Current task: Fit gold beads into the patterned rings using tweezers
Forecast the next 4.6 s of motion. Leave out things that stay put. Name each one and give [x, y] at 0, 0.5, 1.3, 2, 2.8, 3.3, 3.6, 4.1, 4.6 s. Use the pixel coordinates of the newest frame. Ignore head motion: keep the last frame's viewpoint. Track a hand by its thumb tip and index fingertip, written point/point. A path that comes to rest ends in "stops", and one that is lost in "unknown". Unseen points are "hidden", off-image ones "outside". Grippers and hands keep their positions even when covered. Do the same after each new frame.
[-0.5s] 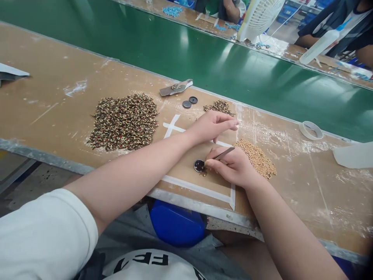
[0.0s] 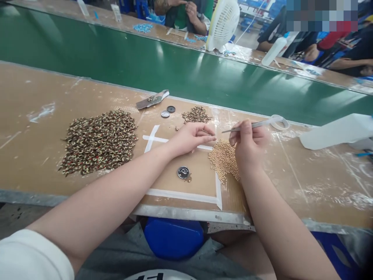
metal tweezers: [248, 127] [244, 126] [246, 126] [246, 126] [238, 127] [233, 127] stops
left hand: [215, 138]/[214, 137] [213, 138]/[212, 137] [209, 135]/[207, 133] [213, 141]/[208, 137] [213, 144]/[205, 138] [213, 145]/[206, 139] [213, 145]/[206, 139] [212, 145]/[204, 135] [212, 144]/[201, 133]
right hand: [247, 121]/[234, 132] [238, 122]/[229, 132] [242, 121]/[230, 131] [242, 121]/[230, 132] [229, 123]/[223, 135] [225, 124]/[220, 135] stops

